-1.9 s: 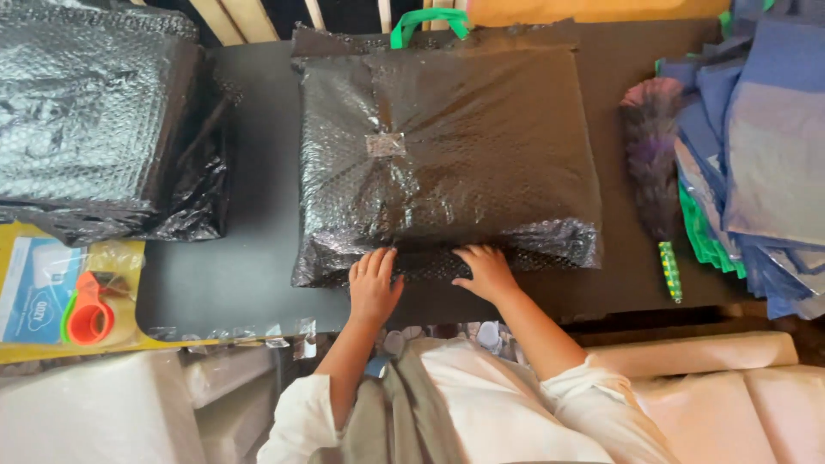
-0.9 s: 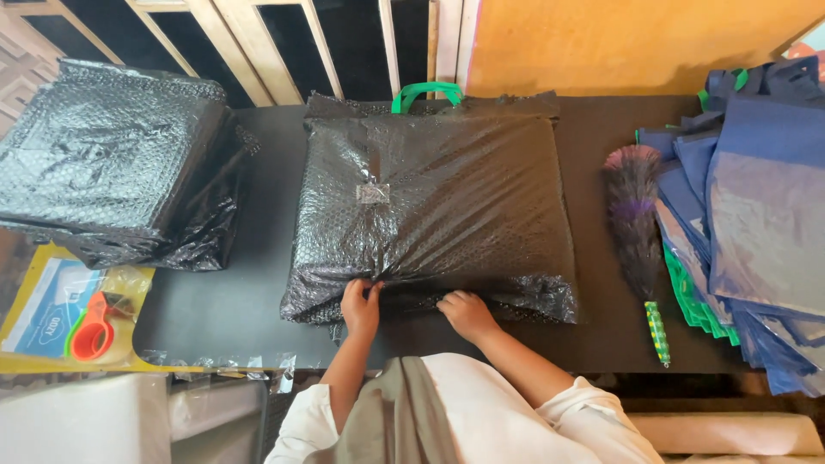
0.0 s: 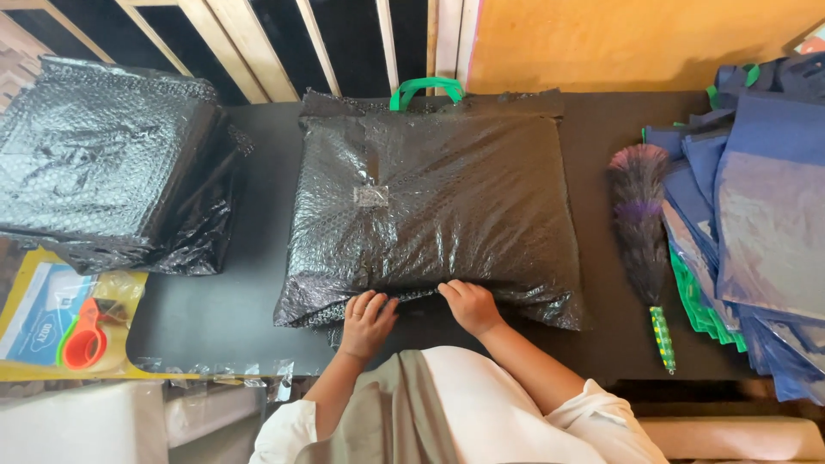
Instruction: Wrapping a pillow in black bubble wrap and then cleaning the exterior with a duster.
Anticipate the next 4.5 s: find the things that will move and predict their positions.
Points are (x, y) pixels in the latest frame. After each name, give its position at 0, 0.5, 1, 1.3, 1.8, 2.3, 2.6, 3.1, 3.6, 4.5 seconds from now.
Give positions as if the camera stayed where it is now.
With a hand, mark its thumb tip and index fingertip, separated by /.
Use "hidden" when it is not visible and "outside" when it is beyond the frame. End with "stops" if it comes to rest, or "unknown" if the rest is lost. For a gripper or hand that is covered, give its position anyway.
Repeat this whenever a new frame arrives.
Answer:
left hand: (395, 312)/(397, 301) (381, 290)/(384, 286) (395, 287)/(403, 279) (406, 300)/(402, 286) (391, 295)/(367, 285) (376, 290)/(365, 294) (377, 289)/(368, 293) (381, 294)/(376, 284) (381, 292)/(385, 289) (387, 305)/(391, 284)
right hand: (443, 288)/(442, 287) (442, 291)/(441, 289) (440, 288)/(442, 289) (439, 285)/(439, 286) (402, 294)/(404, 280) (397, 310)/(394, 299) (426, 340)/(426, 321) (431, 331)/(427, 319) (431, 323)/(430, 315) (431, 297)/(422, 289)

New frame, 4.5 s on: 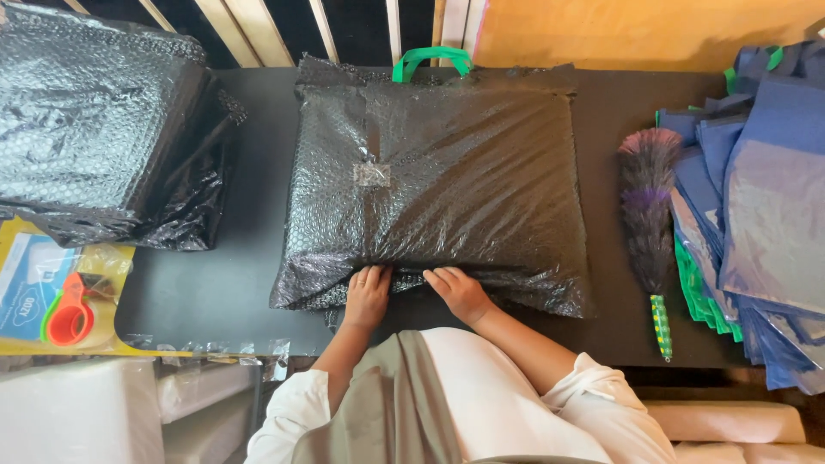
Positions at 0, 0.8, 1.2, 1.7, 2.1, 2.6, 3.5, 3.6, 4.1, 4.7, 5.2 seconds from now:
piece of clear tape: (277, 366) (277, 366) (277, 366) (277, 366) (277, 366) (278, 356) (418, 259) (415, 255) (422, 264) (418, 267) (414, 271)
left hand: (386, 286)/(390, 265) (384, 282)/(382, 267) (413, 263)/(416, 260) (411, 254)/(411, 264) (299, 339)/(284, 334) (270, 368)/(269, 371) (414, 279)/(409, 272) (413, 278)/(409, 269) (421, 271)/(415, 266) stops
right hand: (432, 280)/(423, 271) (431, 258)/(429, 253) (431, 255)/(432, 256) (426, 259)/(424, 250) (427, 256)/(425, 249) (425, 256)/(423, 248) (423, 257)/(429, 253) (421, 257)/(428, 253) (425, 255)/(435, 243) (416, 266)/(423, 245) (421, 262)/(425, 267)

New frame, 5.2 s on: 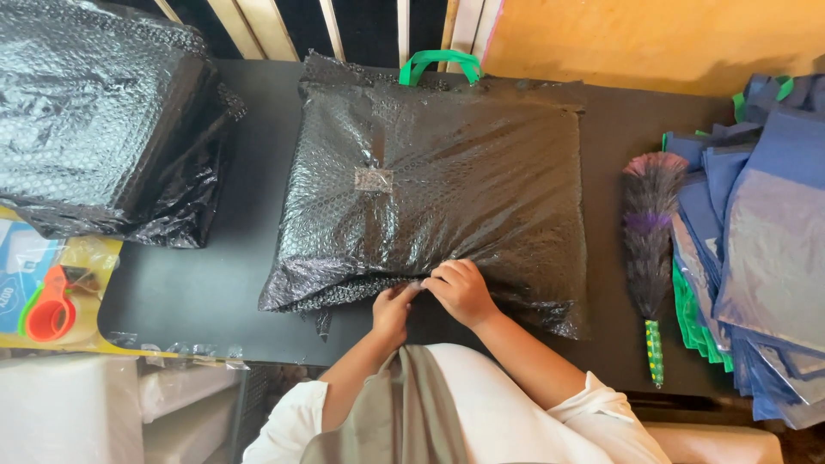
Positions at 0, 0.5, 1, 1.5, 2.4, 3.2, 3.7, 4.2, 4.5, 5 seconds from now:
piece of clear tape: (415, 285) (424, 275) (441, 257) (440, 261) (429, 276) stops
left hand: (424, 281)/(412, 281) (402, 280)/(391, 282) (413, 283)/(422, 264) (414, 275)/(418, 259) (277, 288)/(274, 273) (319, 313)/(308, 308) (312, 319)/(306, 308) (313, 317)/(310, 301) (311, 309)/(309, 298) (334, 304)/(331, 283)
right hand: (424, 278)/(428, 283) (429, 271)/(432, 275) (428, 257)/(433, 252) (432, 281)/(428, 264) (369, 303)/(350, 279) (370, 306)/(366, 285) (370, 306)/(380, 285) (337, 307)/(326, 295) (346, 301)/(336, 286) (339, 312)/(344, 321)

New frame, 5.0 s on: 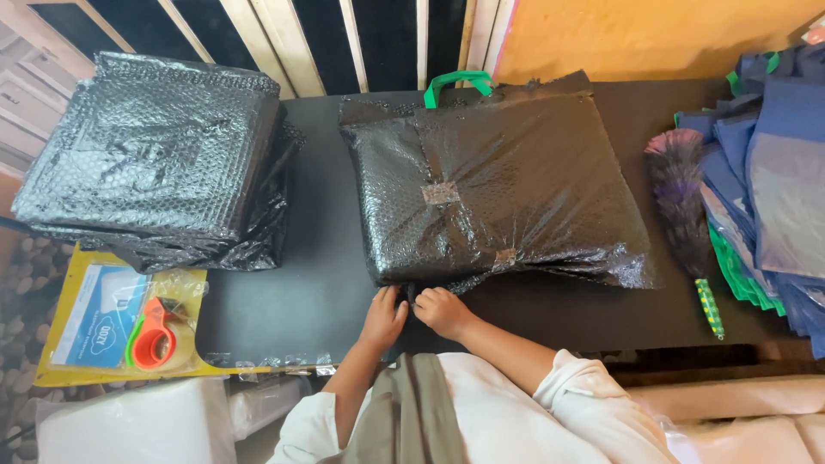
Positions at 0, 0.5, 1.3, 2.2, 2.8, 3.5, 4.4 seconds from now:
piece of clear tape: (324, 365) (324, 365) (324, 365) (324, 365) (324, 365) (320, 364) (377, 274)
left hand: (406, 301)/(399, 283) (400, 300)/(400, 292) (393, 280)/(390, 276) (391, 276)/(387, 274) (275, 347)/(276, 343) (321, 371)/(320, 373) (383, 290)/(375, 281)
right hand: (417, 305)/(422, 312) (406, 283)/(405, 282) (402, 276)/(401, 274) (415, 293)/(398, 279) (414, 291)/(398, 273) (415, 289)/(396, 273) (416, 280)/(393, 267)

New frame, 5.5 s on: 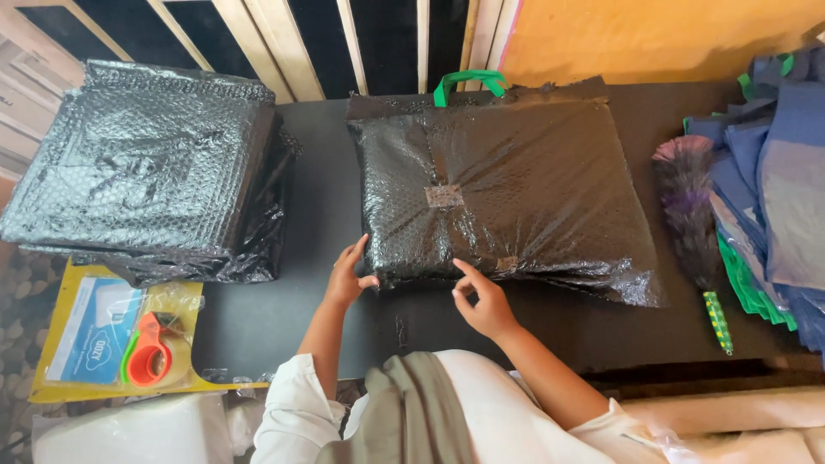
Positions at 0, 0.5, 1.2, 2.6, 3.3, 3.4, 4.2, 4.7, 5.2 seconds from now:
pillow wrapped in black bubble wrap: (500, 193) (501, 186) (456, 196) (430, 202) (429, 201) (431, 202) (432, 202) (446, 203) (437, 209)
left hand: (382, 285)/(364, 235) (373, 271)/(361, 248) (307, 262)/(312, 265) (530, 331)/(538, 295) (518, 315)/(534, 307) (525, 310)/(543, 303) (526, 299)/(532, 296) (557, 296)/(568, 293) (543, 298)/(533, 298)
right hand: (455, 293)/(454, 262) (604, 262)/(629, 239) (578, 261)/(589, 252) (551, 316)/(563, 301) (542, 331)/(533, 291) (538, 326)/(533, 294) (559, 300)/(555, 298) (565, 289)/(567, 292) (551, 307)/(564, 297)

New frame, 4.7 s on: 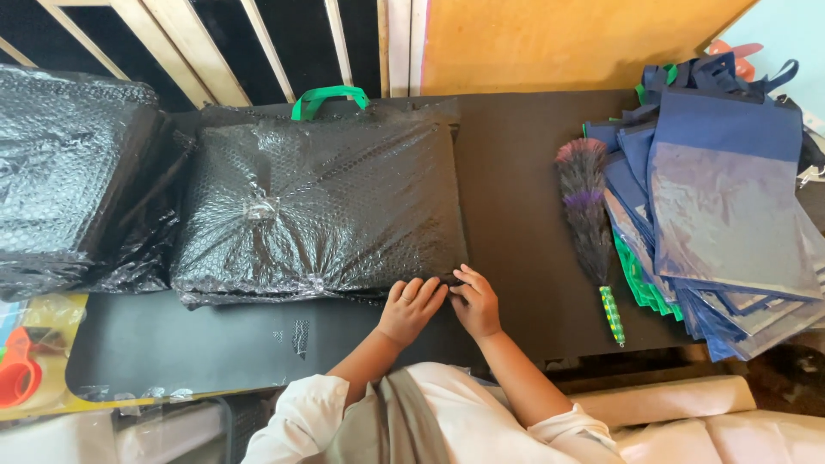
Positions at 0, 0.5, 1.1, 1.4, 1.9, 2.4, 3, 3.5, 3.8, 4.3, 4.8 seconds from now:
piece of clear tape: hidden hidden (177, 395) (177, 395) (177, 395) (179, 398) (181, 401) (188, 398) (211, 404) (399, 328) (430, 303)
left hand: (435, 294)/(444, 290) (433, 298)/(424, 298) (269, 348)/(269, 342) (196, 431)/(193, 432) (186, 408)/(175, 406) (194, 399)/(184, 403) (189, 410)/(188, 412) (200, 413)/(200, 416) (212, 416)/(211, 414) (396, 342)/(390, 334) (422, 313)/(419, 311)
right hand: (453, 288)/(454, 291) (441, 306)/(450, 296) (439, 304)/(436, 290) stops

